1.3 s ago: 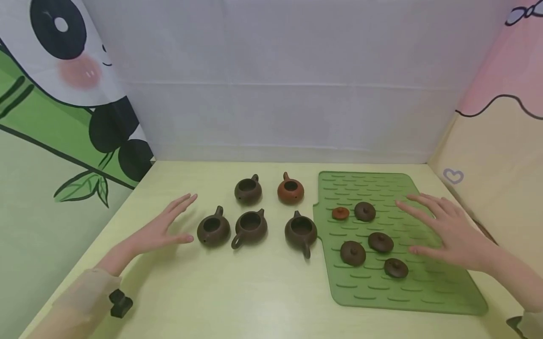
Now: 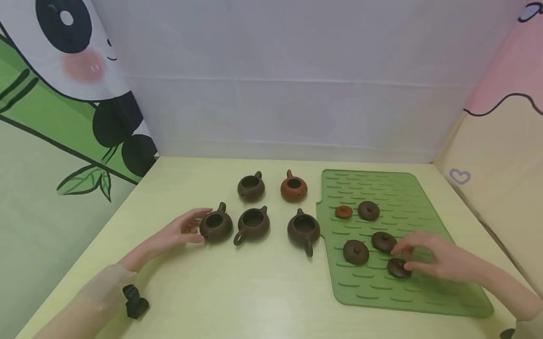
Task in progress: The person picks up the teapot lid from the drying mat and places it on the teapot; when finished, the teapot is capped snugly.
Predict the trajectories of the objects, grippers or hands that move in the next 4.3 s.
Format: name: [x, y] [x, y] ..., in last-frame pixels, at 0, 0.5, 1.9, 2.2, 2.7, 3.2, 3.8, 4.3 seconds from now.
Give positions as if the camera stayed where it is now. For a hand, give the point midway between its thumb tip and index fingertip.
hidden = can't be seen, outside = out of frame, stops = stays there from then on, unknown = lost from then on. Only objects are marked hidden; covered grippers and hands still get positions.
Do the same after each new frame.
dark brown teapot lid: [399, 268] [399, 268] [350, 231] [313, 215] [261, 205] [232, 197] [212, 199] [212, 205]
right hand: [389, 260] [389, 263] [345, 231] [309, 215] [258, 203] [229, 196] [209, 195] [206, 202]

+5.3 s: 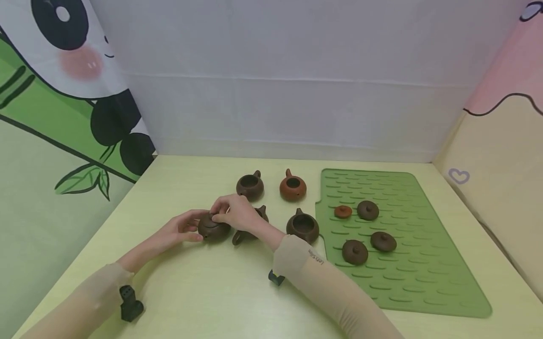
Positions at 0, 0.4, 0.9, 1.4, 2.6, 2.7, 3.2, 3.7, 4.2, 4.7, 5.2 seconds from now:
left hand: [201, 223] [200, 223] [199, 223] [201, 223] [228, 204] [230, 206] [235, 212] [235, 216] stops
right hand: [206, 216] [206, 216] [218, 199] [253, 169] [338, 204] [341, 209] [351, 233] [350, 243] [349, 245] [348, 249] [349, 243]

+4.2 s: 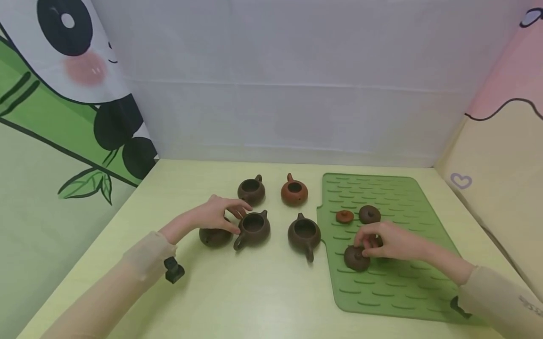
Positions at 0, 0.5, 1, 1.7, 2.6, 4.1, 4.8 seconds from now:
dark brown teapot lid: [357, 258] [357, 258] [357, 253] [334, 212] [280, 190] [251, 220] [252, 223]
right hand: [350, 251] [349, 254] [350, 248] [327, 210] [275, 186] [245, 216] [247, 218]

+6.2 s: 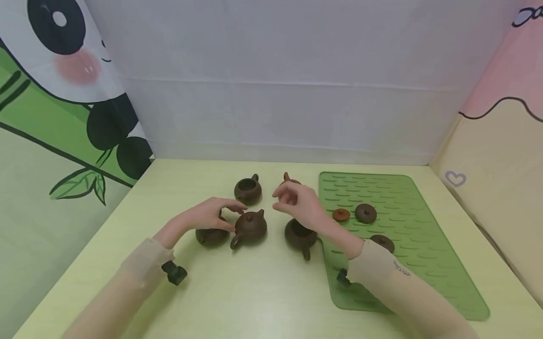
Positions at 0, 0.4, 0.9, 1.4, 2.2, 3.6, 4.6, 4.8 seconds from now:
dark brown teapot lid: [383, 244] [383, 244] [383, 244] [383, 244] [381, 245] [362, 226] [307, 216] [304, 219]
left hand: [235, 219] [240, 206] [274, 215] [286, 225] [285, 230] stops
right hand: [266, 202] [298, 191] [329, 184] [348, 199] [376, 239] [355, 224] [303, 214] [300, 218]

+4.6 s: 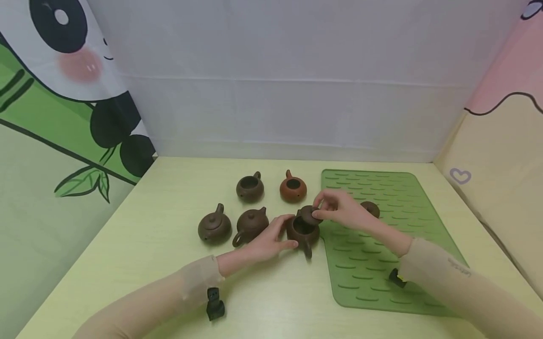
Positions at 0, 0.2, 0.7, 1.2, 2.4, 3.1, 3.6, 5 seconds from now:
dark brown teapot lid: [310, 215] [306, 217] [303, 224] stops
right hand: [306, 212] [302, 216] [298, 220] [296, 221] [296, 222] [296, 221] [296, 221] [339, 198]

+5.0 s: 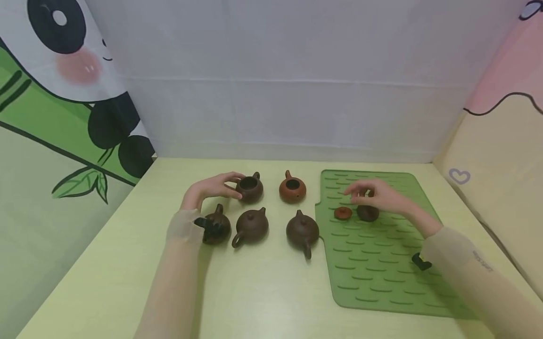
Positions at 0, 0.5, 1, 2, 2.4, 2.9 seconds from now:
dark brown teapot lid: [367, 212] [367, 212] [368, 212] [362, 203] [337, 176] [288, 161]
right hand: [339, 198] [344, 202] [360, 208] [355, 200] [330, 173] [281, 157]

